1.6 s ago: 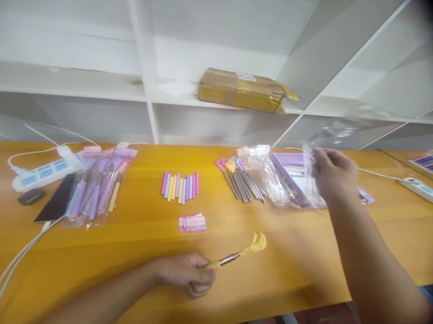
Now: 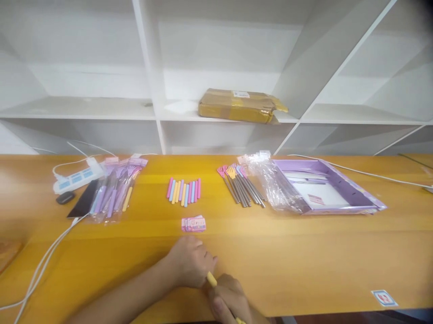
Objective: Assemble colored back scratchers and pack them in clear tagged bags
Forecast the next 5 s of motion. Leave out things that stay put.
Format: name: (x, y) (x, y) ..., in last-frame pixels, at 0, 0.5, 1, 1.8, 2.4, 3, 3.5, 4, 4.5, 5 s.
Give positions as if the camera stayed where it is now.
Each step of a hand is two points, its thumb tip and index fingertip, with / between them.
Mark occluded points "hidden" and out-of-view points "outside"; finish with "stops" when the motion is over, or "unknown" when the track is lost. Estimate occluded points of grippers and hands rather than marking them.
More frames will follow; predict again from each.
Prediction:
yellow claw scratcher with metal shaft: hidden (266, 266) (259, 172) (244, 183) (242, 183) hidden hidden hidden hidden hidden
yellow handle sleeve: (210, 278) (145, 185) (162, 188) (169, 186) (167, 189) stops
purple claw scratcher with metal shaft: hidden hidden hidden hidden hidden hidden hidden (209, 218) (202, 242) (200, 250)
clear plastic bag: hidden hidden hidden hidden hidden hidden (123, 185) (200, 223) (197, 254) (196, 259)
pink and purple paper tag: hidden hidden hidden hidden hidden hidden hidden (229, 199) (209, 213) (210, 219)
left hand: (218, 263)/(205, 268) (144, 189)/(141, 188) (160, 190)/(158, 180) (168, 189)/(167, 187) (157, 185)/(157, 183) (133, 184)/(129, 179) (134, 182)/(133, 174) (200, 234)/(217, 219) (210, 231)/(208, 219) (210, 239)/(212, 229)

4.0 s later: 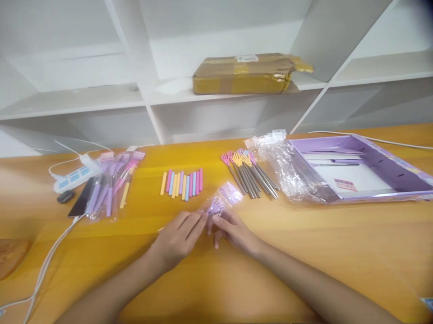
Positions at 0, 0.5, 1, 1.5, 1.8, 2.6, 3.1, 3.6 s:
purple claw scratcher with metal shaft: (206, 216) (198, 244) (198, 251) (198, 252) (198, 253) (198, 254) (197, 255) (186, 255)
purple handle sleeve: hidden (184, 288) (181, 291) (181, 290) (180, 291) (179, 291) (177, 291) (160, 293)
clear plastic bag: (196, 222) (191, 259) (190, 266) (189, 267) (188, 266) (188, 266) (188, 266) (172, 274)
pink and purple paper tag: (230, 193) (207, 210) (209, 216) (208, 217) (211, 221) (210, 221) (211, 220) (205, 219)
left hand: (196, 234)/(214, 218) (207, 232)/(207, 216) (209, 239)/(213, 226) (211, 240)/(215, 229) (211, 241)/(212, 236) (211, 242)/(213, 234) (212, 244)/(208, 242) (204, 244)/(215, 243)
right hand: (212, 215)/(207, 218) (201, 242)/(201, 243) (215, 225)/(221, 221) (214, 225)/(213, 215) (223, 208)/(219, 205) (217, 213)/(217, 214) (216, 213)/(216, 217) (210, 212)/(212, 219)

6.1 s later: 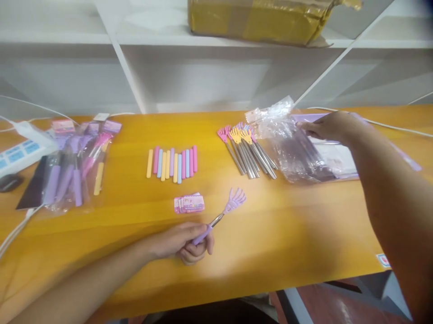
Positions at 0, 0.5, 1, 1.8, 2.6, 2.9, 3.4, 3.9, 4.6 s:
purple claw scratcher with metal shaft: (225, 212) (223, 212) (239, 238) (243, 233) (256, 173) (253, 147) (244, 146) (245, 149) hidden
purple handle sleeve: (201, 237) (201, 236) (209, 240) (180, 216) (145, 164) (146, 163) (146, 161) (147, 162) (149, 166)
left hand: (209, 225)/(208, 251) (207, 223)/(207, 249) (211, 239)/(204, 249) (178, 209)/(173, 217) (144, 172)/(140, 158) (145, 173)/(147, 162) (143, 169)/(146, 160) (138, 169)/(141, 160) (79, 157)/(85, 153)
right hand: (303, 114)/(320, 135) (322, 111)/(324, 128) unknown

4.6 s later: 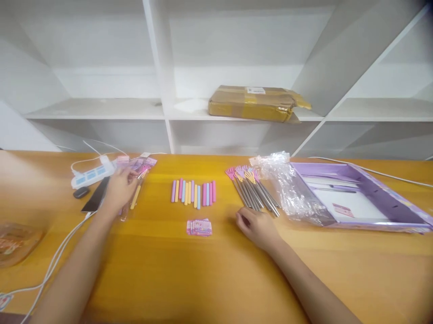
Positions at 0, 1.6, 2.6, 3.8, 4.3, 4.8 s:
pink claw scratcher with metal shaft: hidden (191, 235) (204, 252) (206, 258) (228, 256) (228, 245)
pink handle sleeve: hidden (164, 271) (171, 278) (167, 281) (206, 266) (207, 258)
clear plastic bag: (125, 189) (186, 250) (191, 265) (184, 276) (260, 233) (324, 163)
pink and purple paper tag: hidden (207, 212) (220, 229) (207, 227) stops
left hand: (136, 178)/(138, 176) (202, 233)/(203, 224) (216, 248)/(218, 229) (216, 264)/(222, 258) (211, 275)/(215, 287) (215, 266)/(214, 284)
right hand: (240, 214)/(242, 223) (230, 229)/(236, 228) (232, 220)/(226, 222) (224, 239)/(230, 246) (308, 212)/(312, 217) (306, 165)/(294, 176)

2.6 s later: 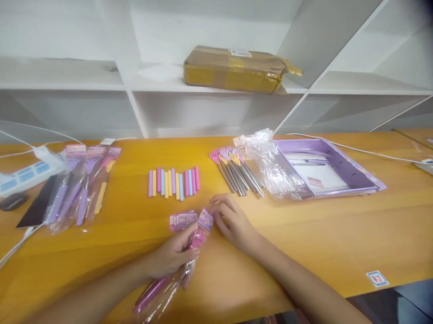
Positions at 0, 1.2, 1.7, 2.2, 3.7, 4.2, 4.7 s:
pink claw scratcher with metal shaft: (190, 249) (194, 256) (218, 252) (217, 239) (223, 258) (227, 299) (238, 223)
pink handle sleeve: (152, 294) (152, 294) (197, 267) (197, 258) (195, 254) (186, 284) (127, 179)
clear plastic bag: (176, 273) (168, 290) (260, 239) (324, 138) (280, 168) hidden hidden
pink and purple paper tag: (206, 220) (192, 220) stops
left hand: (204, 247)/(204, 221) (205, 269)/(211, 254) (200, 286)/(205, 291) (204, 273)/(203, 287) (195, 257)/(195, 264) (163, 264)/(172, 269) (138, 192)/(128, 182)
right hand: (219, 211)/(212, 215) (212, 239)/(218, 241) (324, 207)/(317, 208) (298, 143)/(283, 156) (195, 251)/(210, 266) (191, 296)/(221, 303) unknown

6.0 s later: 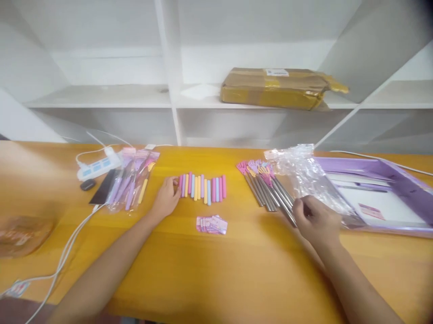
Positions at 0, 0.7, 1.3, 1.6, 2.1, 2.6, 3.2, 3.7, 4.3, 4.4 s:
purple back scratcher with handle: hidden (123, 189) (195, 247) (202, 282) (196, 272) (196, 276) (180, 290) (180, 289) stops
clear plastic bag: hidden (123, 189) (202, 241) (204, 274) (200, 267) (199, 270) (186, 290) stops
pink paper tag: hidden hidden (236, 211) (237, 224) (229, 227) (230, 231) (237, 219) (216, 216) (207, 218) (208, 219)
left hand: (178, 187)/(179, 179) (142, 178)/(132, 172) (208, 242)/(215, 230) (231, 255)/(233, 236) (229, 253)/(228, 231) (228, 256)/(229, 232) (217, 304)/(234, 297) (210, 302)/(225, 299) (213, 304)/(223, 298) (213, 304)/(222, 298)
right hand: (298, 198)/(301, 211) (293, 204)/(299, 218) (249, 222)/(245, 204) (230, 226)/(228, 215) (241, 222)/(243, 212) (240, 226)/(239, 228) (235, 214)/(238, 224) (217, 236)/(217, 211) (210, 237)/(202, 209) (208, 238)/(200, 208)

